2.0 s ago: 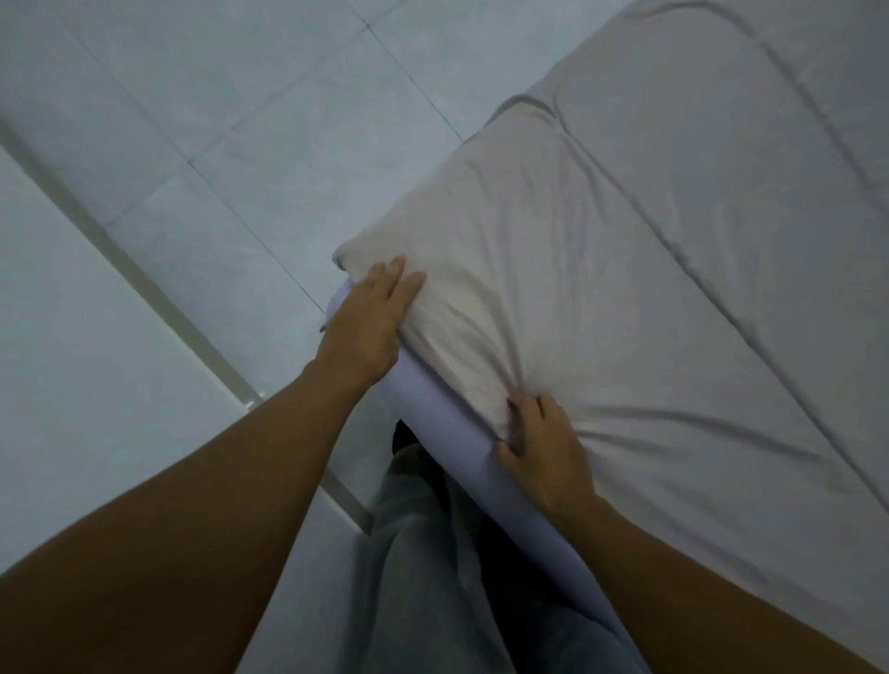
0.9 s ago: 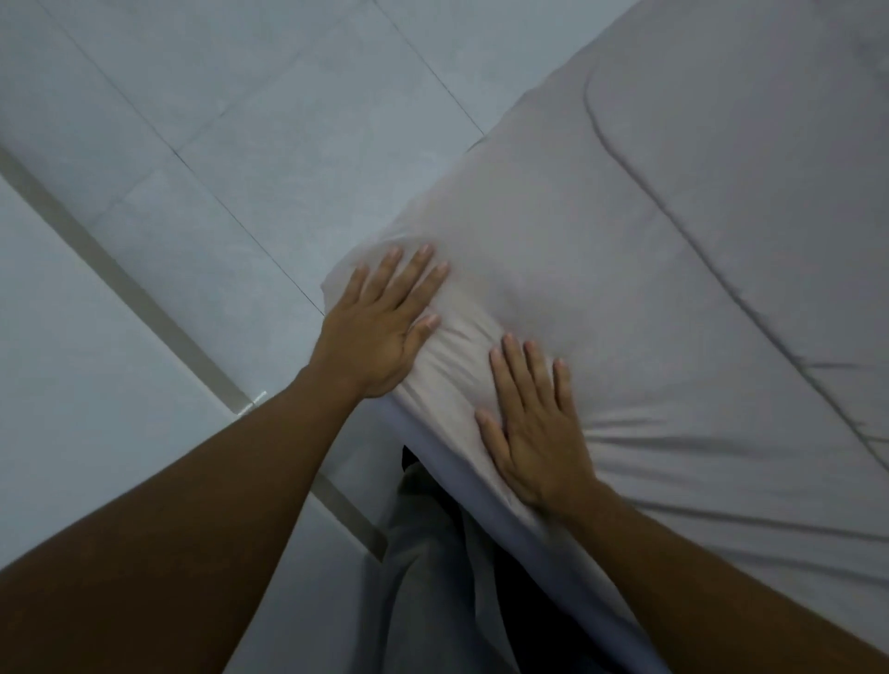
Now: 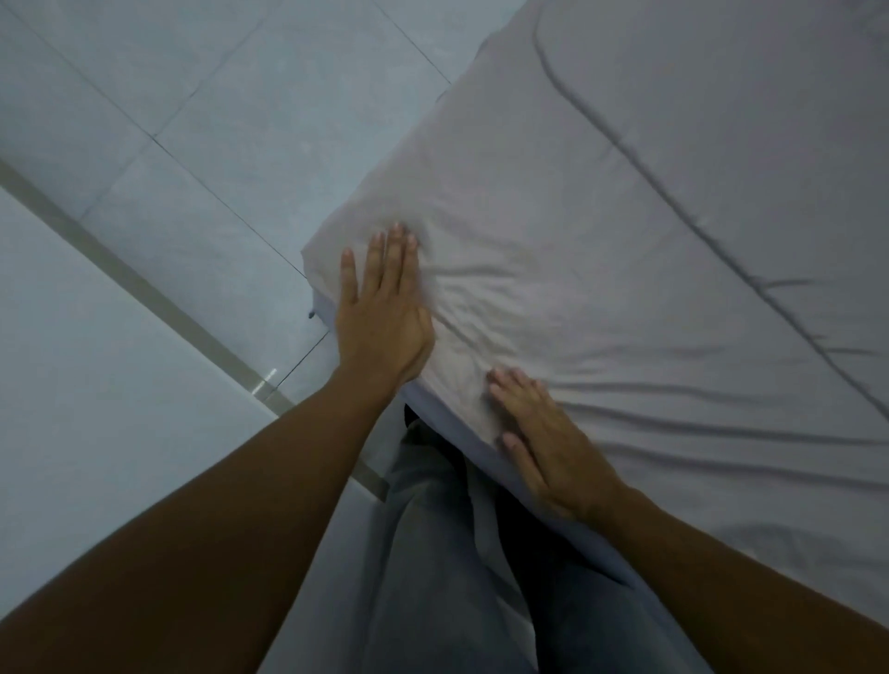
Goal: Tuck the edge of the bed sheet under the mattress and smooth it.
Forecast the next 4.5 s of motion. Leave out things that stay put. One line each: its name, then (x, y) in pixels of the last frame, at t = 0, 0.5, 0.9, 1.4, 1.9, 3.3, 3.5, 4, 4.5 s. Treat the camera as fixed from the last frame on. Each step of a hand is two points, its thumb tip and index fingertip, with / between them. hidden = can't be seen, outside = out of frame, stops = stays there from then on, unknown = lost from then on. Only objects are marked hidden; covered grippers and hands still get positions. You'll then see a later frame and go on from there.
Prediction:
beige quilted bed sheet: (660, 271) (703, 262) (848, 198) stops
left hand: (414, 299)/(404, 236) (430, 339)/(428, 281) (380, 383)/(392, 346) (298, 197)/(337, 160) outside unknown
right hand: (506, 433)/(494, 381) (535, 441)/(541, 384) (571, 395)/(554, 372) (571, 227)/(546, 216) outside unknown

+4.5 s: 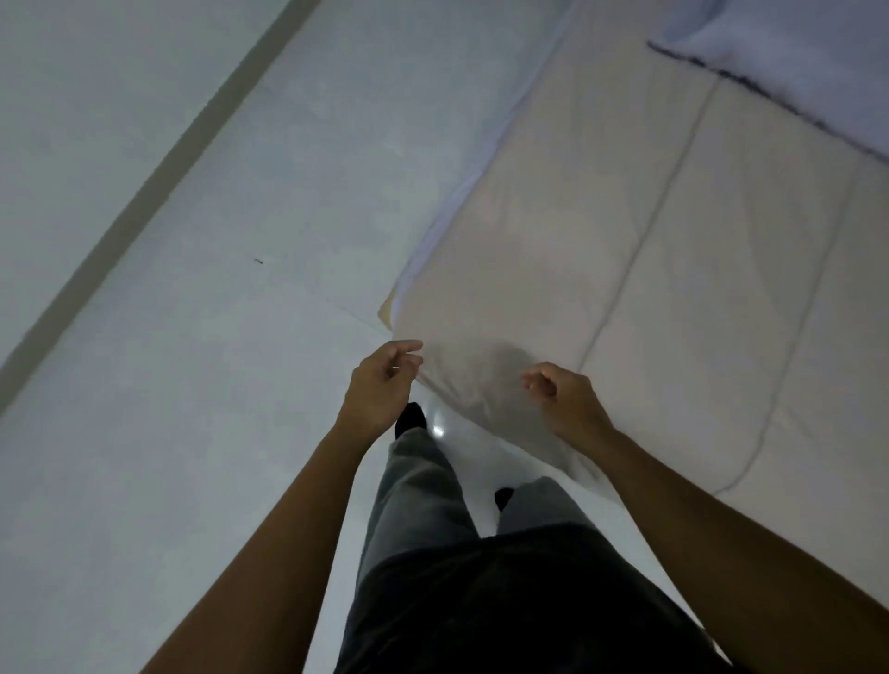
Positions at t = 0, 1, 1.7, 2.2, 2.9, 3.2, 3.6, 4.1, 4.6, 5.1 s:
beige quilted bed sheet: (694, 264) (576, 259) (566, 279) (774, 259) stops
left hand: (414, 358)/(423, 347) (404, 273)/(404, 275) (452, 301)/(453, 269) (447, 262)/(448, 252) (296, 46)/(316, 52) outside outside outside outside outside
right hand: (533, 382)/(521, 380) (486, 353)/(483, 349) (519, 326)/(541, 303) (524, 332)/(554, 309) (407, 169)/(416, 161) (377, 61)/(370, 43) outside outside outside outside

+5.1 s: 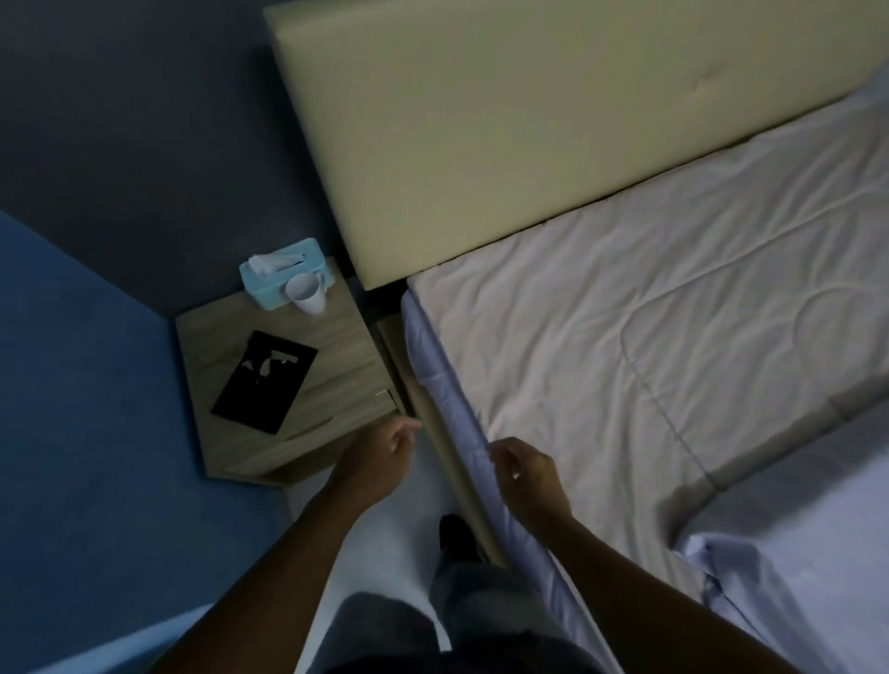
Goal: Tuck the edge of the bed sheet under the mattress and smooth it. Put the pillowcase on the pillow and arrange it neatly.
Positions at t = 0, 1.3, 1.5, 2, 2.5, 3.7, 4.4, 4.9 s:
beige quilted bed sheet: (681, 333) (595, 366) (594, 362) (593, 369) (593, 380) (756, 439) stops
pillow in lavender pillowcase: (813, 556) (813, 556) (813, 556) (813, 556) (813, 556) (813, 556) (813, 556) (823, 528)
left hand: (408, 432)/(420, 425) (416, 312)/(427, 304) (423, 302)/(431, 287) (461, 305)/(467, 285) (459, 329)/(465, 306) (732, 596)/(715, 577) (829, 601)/(811, 576) (831, 561)/(777, 506)
right hand: (501, 455)/(489, 454) (468, 384)/(465, 358) (457, 367)/(463, 353) (485, 362)/(508, 345) (496, 363)/(521, 347) outside outside outside

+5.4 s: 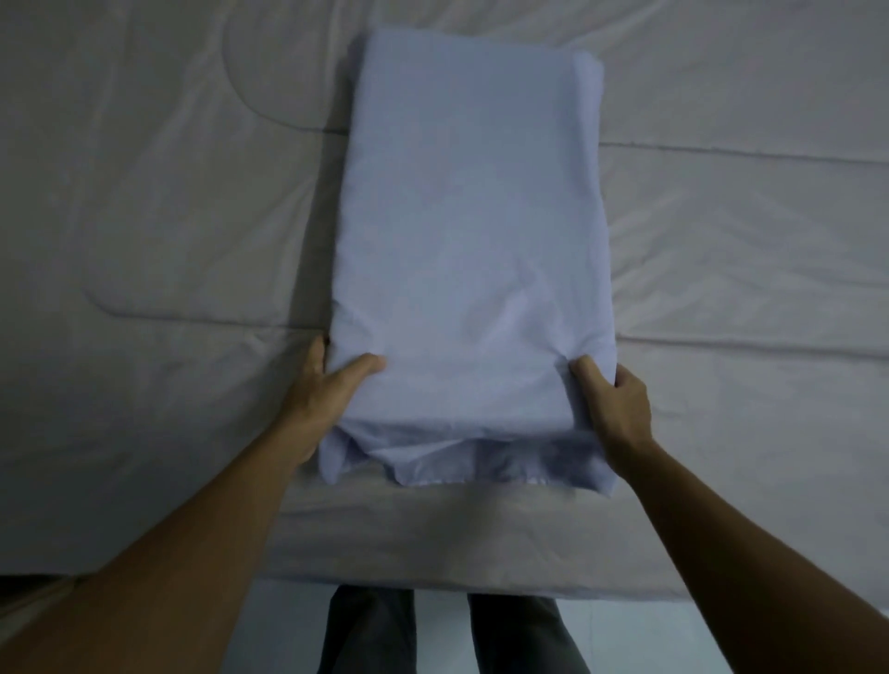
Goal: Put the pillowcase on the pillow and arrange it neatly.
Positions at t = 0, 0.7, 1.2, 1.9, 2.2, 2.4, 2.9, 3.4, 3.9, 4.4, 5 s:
pillow in lavender pillowcase: (472, 264) (467, 287) (471, 295) (468, 309) (468, 309) (468, 309) (468, 309) (468, 309) (459, 318) (350, 336) outside
left hand: (383, 359)/(348, 333) (386, 376)/(371, 331) (368, 309)/(343, 266) (426, 189)/(412, 145) (437, 141)/(418, 94) (420, 135)/(399, 93) (436, 138)/(424, 99) (375, 296)/(345, 252) (370, 300)/(351, 310) outside outside
right hand: (573, 358)/(580, 370) (514, 392)/(535, 348) (544, 323)/(573, 286) (486, 206)/(492, 167) (504, 144)/(526, 101) (494, 145)/(511, 111) (532, 153)/(543, 121) (558, 292)/(578, 258) (533, 324)/(570, 328) (335, 373)/(377, 386) outside

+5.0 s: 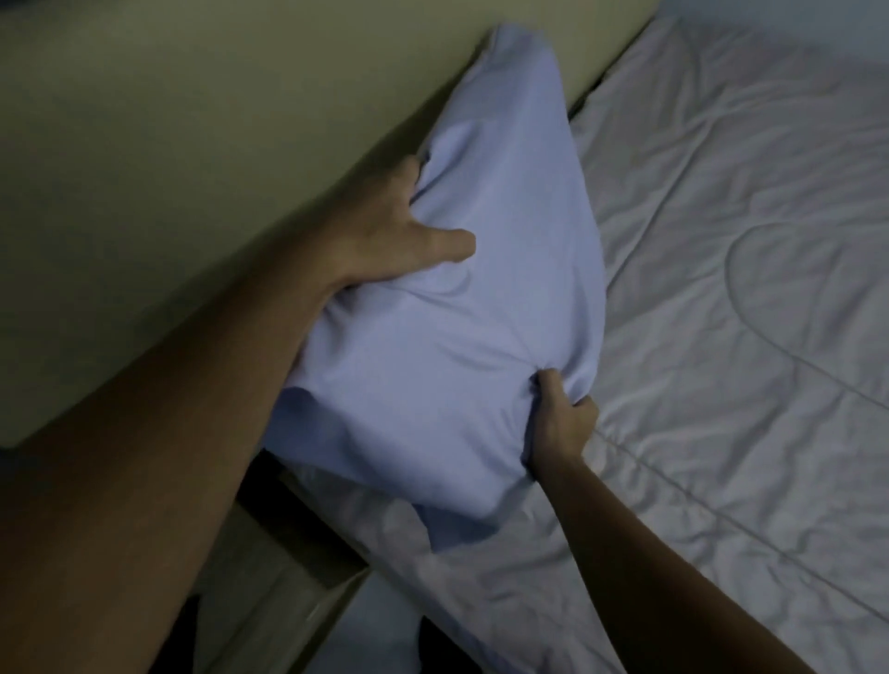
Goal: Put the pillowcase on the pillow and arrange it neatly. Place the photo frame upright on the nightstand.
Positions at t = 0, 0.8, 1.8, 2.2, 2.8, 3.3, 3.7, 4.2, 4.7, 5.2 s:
pillow in lavender pillowcase: (472, 299) (464, 292) (340, 427) stops
black-backed photo frame: (181, 639) (181, 639) (181, 639) (181, 639) (181, 639) (165, 641) (147, 657) outside outside outside
left hand: (469, 240)/(425, 174) (362, 314)/(331, 258) outside outside outside outside outside outside outside outside
right hand: (537, 371)/(548, 384) (464, 405)/(481, 374) outside outside outside (194, 662)/(147, 642) (187, 648)/(153, 620) (228, 657)/(192, 642) outside (188, 671)/outside

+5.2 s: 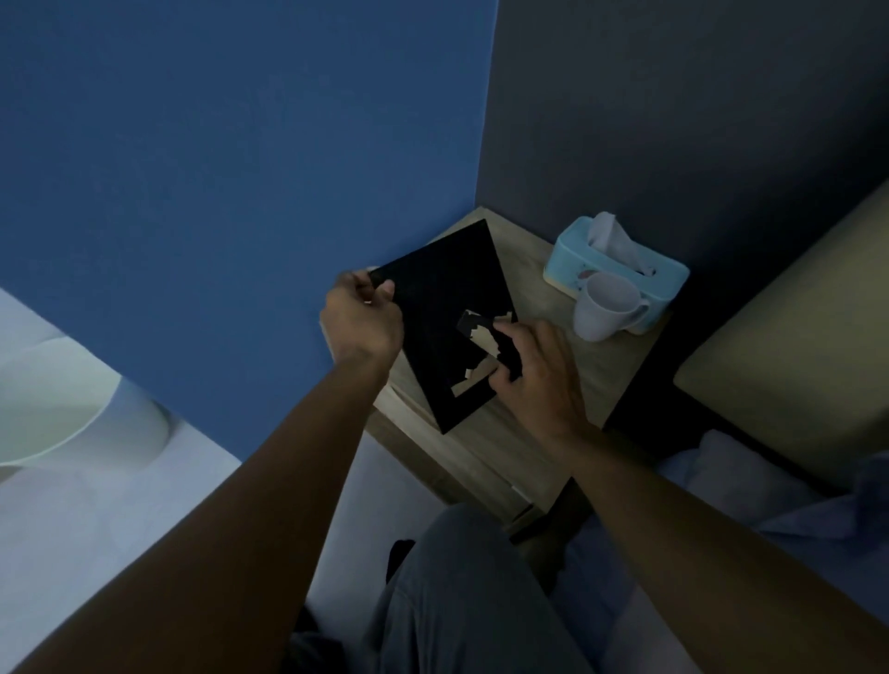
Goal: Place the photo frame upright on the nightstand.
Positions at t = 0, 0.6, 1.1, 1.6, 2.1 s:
black-backed photo frame: (447, 320) (445, 264) (452, 242) (480, 259) (486, 264)
left hand: (381, 285)/(380, 284) (392, 241)/(390, 235) (442, 223)/(427, 223) (401, 292)/(389, 262) (431, 283)/(438, 259)
right hand: (506, 368)/(502, 326) (497, 332)/(518, 282) (472, 324)/(477, 291) (522, 297)/(519, 286) (521, 302)/(514, 287)

